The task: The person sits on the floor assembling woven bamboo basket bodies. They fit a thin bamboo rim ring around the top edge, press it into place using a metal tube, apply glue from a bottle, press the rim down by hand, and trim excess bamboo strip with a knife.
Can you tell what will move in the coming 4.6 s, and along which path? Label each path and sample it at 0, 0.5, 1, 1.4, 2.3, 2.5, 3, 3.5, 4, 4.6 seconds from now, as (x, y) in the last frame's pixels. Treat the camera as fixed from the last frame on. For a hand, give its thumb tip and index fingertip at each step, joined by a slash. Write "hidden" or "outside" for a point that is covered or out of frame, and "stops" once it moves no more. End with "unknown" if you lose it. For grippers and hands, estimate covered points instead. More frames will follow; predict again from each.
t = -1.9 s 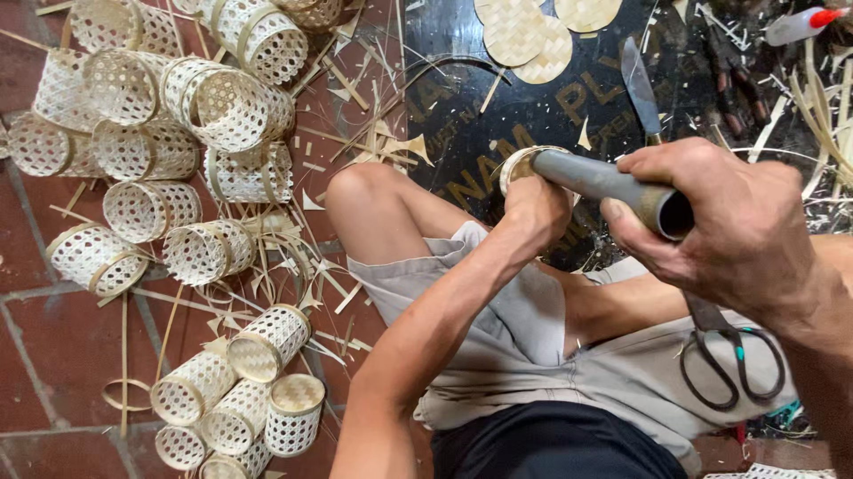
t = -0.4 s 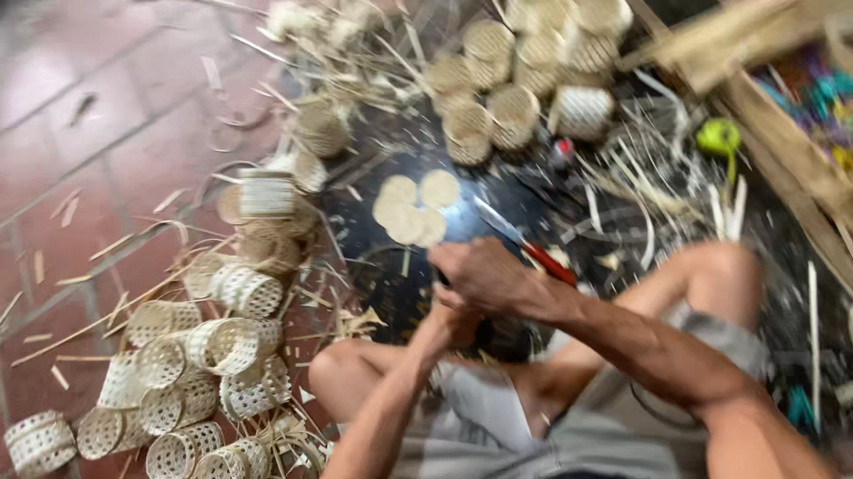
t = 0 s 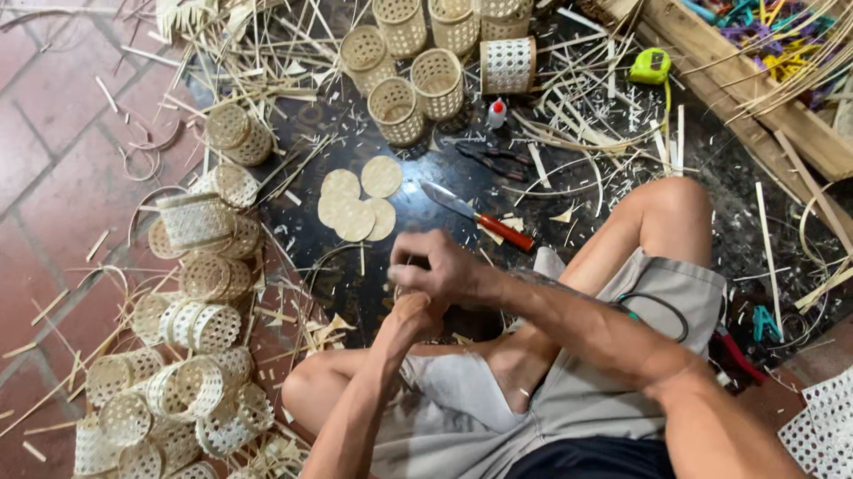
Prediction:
grey metal tube: (416, 265) hidden hidden hidden hidden hidden hidden (406, 264) (390, 284) (402, 290)
left hand: (439, 309)/(448, 276) (443, 312)/(454, 291) (420, 305)/(421, 298) (422, 307)/(423, 301) (429, 308)/(428, 301) (434, 305)/(433, 298) (446, 291)/(444, 284) (448, 284)/(445, 275) (445, 283)/(440, 276) (457, 283)/(454, 275)
right hand: (389, 275)/(394, 271) (385, 266)/(393, 276) (370, 282)/(367, 286) (357, 298)/(359, 299) (358, 301)/(359, 304) (360, 297)/(360, 300) (371, 263)/(369, 272) (386, 267)/(383, 273) (375, 289)/(373, 290) (384, 290)/(385, 291)

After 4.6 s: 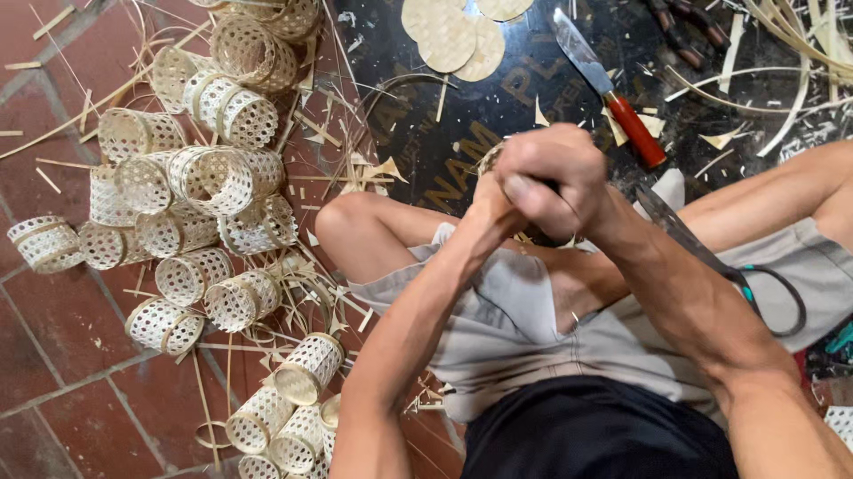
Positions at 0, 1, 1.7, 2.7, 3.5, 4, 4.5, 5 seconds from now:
grey metal tube: (537, 184) (637, 171) (545, 190) (566, 200) (675, 170) (741, 151) (709, 217) (702, 240)
woven bamboo basket: (493, 162) (531, 195) (498, 180) hidden (536, 170) (543, 185) (615, 274) (618, 307)
left hand: (547, 178)/(546, 167) (503, 222)/(497, 217) (529, 221)/(536, 189) (502, 204)/(497, 164) (474, 209)/(474, 205) (499, 191)/(498, 169) (554, 306)/(549, 277) (546, 323)/(547, 303)
right hand: (514, 174)/(512, 176) (730, 159)/(686, 164) (558, 190)/(552, 186) (570, 188)/(561, 193) (508, 171)/(504, 179) (802, 222)/(824, 218) (745, 311)/(727, 242) (763, 393)/(739, 313)

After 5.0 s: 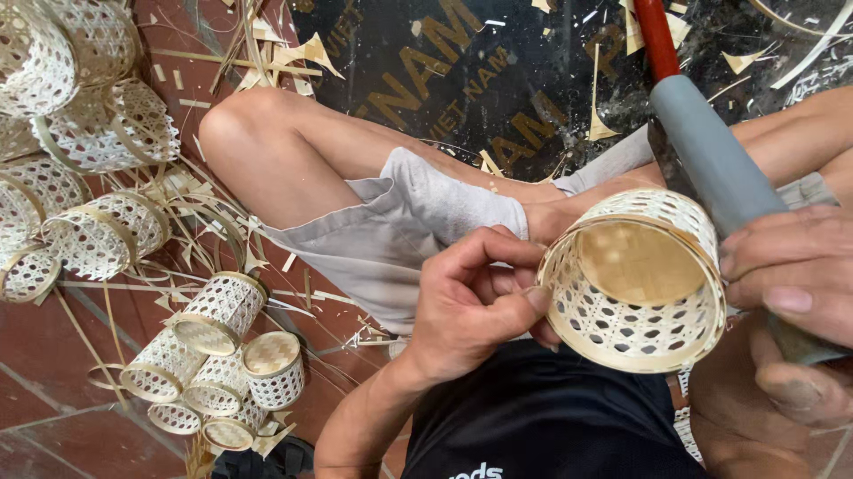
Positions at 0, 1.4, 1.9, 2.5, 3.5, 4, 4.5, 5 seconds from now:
grey metal tube: (733, 193) outside stops
woven bamboo basket: (634, 279) (473, 64) (487, 43) (524, 71) (559, 124) (581, 121) (508, 60) (490, 74)
thin bamboo rim strip: hidden hidden hidden (551, 26) (726, 204) (769, 198) (691, 201) (648, 157)
left hand: (539, 292)/(541, 264) (460, 220)/(420, 138) (447, 79)/(447, 41) (460, 97)/(454, 48) (535, 132)/(528, 75) (581, 195)/(582, 107) (461, 81)/(467, 27) (447, 119)/(450, 91)
right hand: (768, 378)/(773, 294) (481, 136)/(492, 108) (478, 119)/(480, 94) (554, 60)/(546, 52) outside outside (840, 85)/(827, 74) (793, 79)/(790, 57)

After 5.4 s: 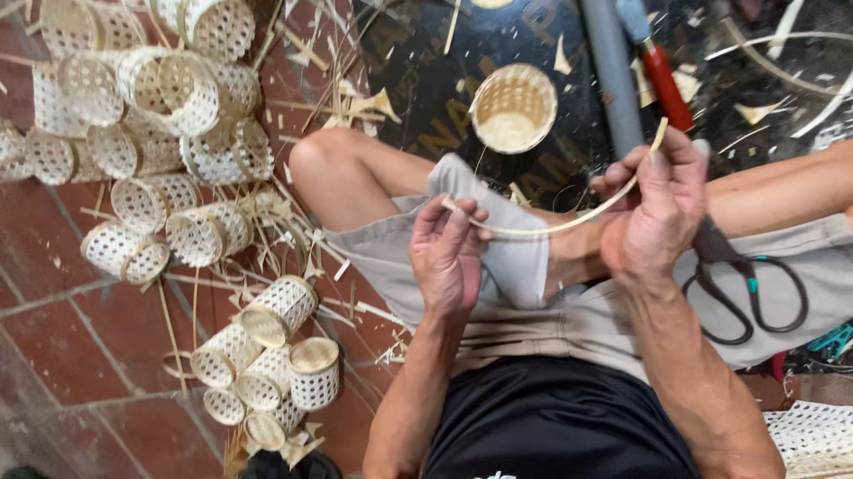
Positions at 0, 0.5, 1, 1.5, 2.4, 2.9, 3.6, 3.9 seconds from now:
thin bamboo rim strip: (576, 224) (521, 305) (525, 314) (541, 327) (590, 250) (559, 284) (557, 87) (522, 75)
left hand: (454, 215)/(449, 196) (481, 262)/(496, 255) (499, 313)/(499, 308) (500, 302)/(515, 293) (477, 306)/(477, 308) (491, 339)/(483, 328) (469, 199)/(494, 175) (477, 186)/(485, 171)
right hand: (656, 152)/(666, 131) (534, 266)/(515, 252) (552, 309)/(522, 292) (560, 292)/(541, 277) (648, 198)/(631, 185) (598, 317)/(626, 305) (574, 186)/(588, 153) (589, 102)/(587, 73)

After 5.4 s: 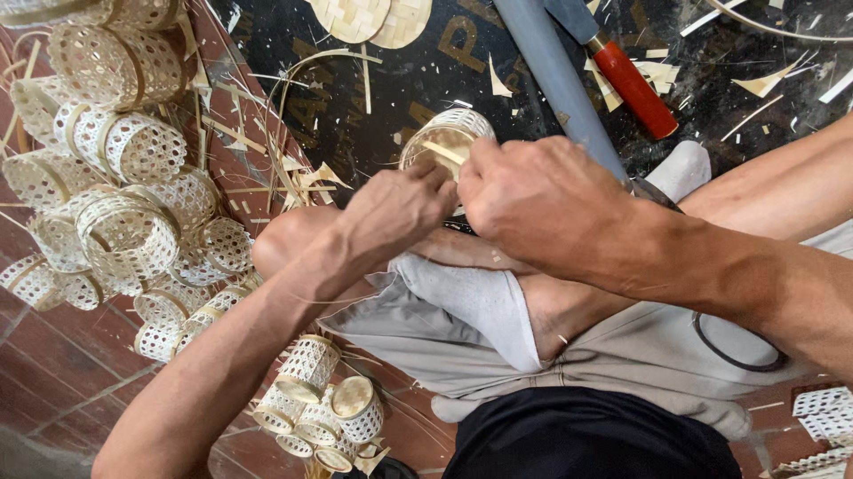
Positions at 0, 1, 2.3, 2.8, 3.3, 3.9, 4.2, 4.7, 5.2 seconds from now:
woven bamboo basket: (448, 153) (450, 175) (448, 133) (485, 150) (477, 162) (476, 111) (467, 94) (488, 93) (503, 100)
thin bamboo rim strip: (443, 150) (439, 170) (442, 117) (479, 107) (477, 133) hidden hidden hidden hidden
left hand: (428, 206)/(431, 196) (427, 225)/(426, 215) (461, 181)/(466, 159) (464, 194)/(460, 177) (468, 218)/(464, 204) (486, 155)/(484, 152) (482, 153)/(490, 141) (522, 138)/(526, 109) (515, 156)/(515, 143)
right hand: (502, 199)/(493, 174) (536, 228)/(502, 191) (469, 164)/(476, 158) (552, 206)/(524, 195) (512, 219)/(511, 205) (495, 151)/(496, 140) (481, 139)/(474, 125) (526, 122)/(534, 111) (522, 137)/(526, 123)

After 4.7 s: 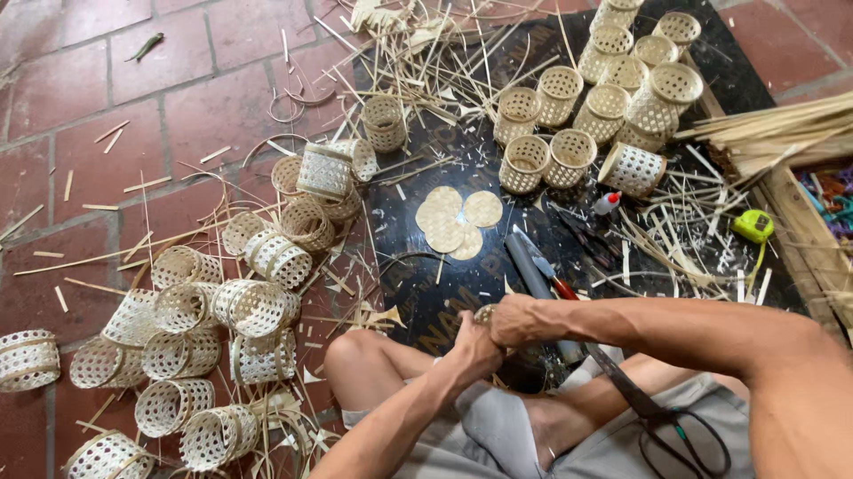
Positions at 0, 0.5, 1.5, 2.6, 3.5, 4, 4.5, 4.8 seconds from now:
woven bamboo basket: (488, 321) (496, 326) (481, 354) (449, 352) (448, 350) (450, 348) (449, 348) (457, 349)
left hand: (507, 349)/(509, 335) (501, 363)/(500, 358) (490, 366)/(477, 362) (463, 367)/(455, 365) (463, 368)/(456, 367) (463, 363)/(457, 364) (472, 370)/(470, 370) (472, 374)/(473, 375)
right hand: (511, 338)/(516, 333) (511, 342)/(513, 335) (502, 330)/(500, 315) (478, 351)/(473, 339) (476, 347)/(473, 337) (478, 342)/(471, 333) stops

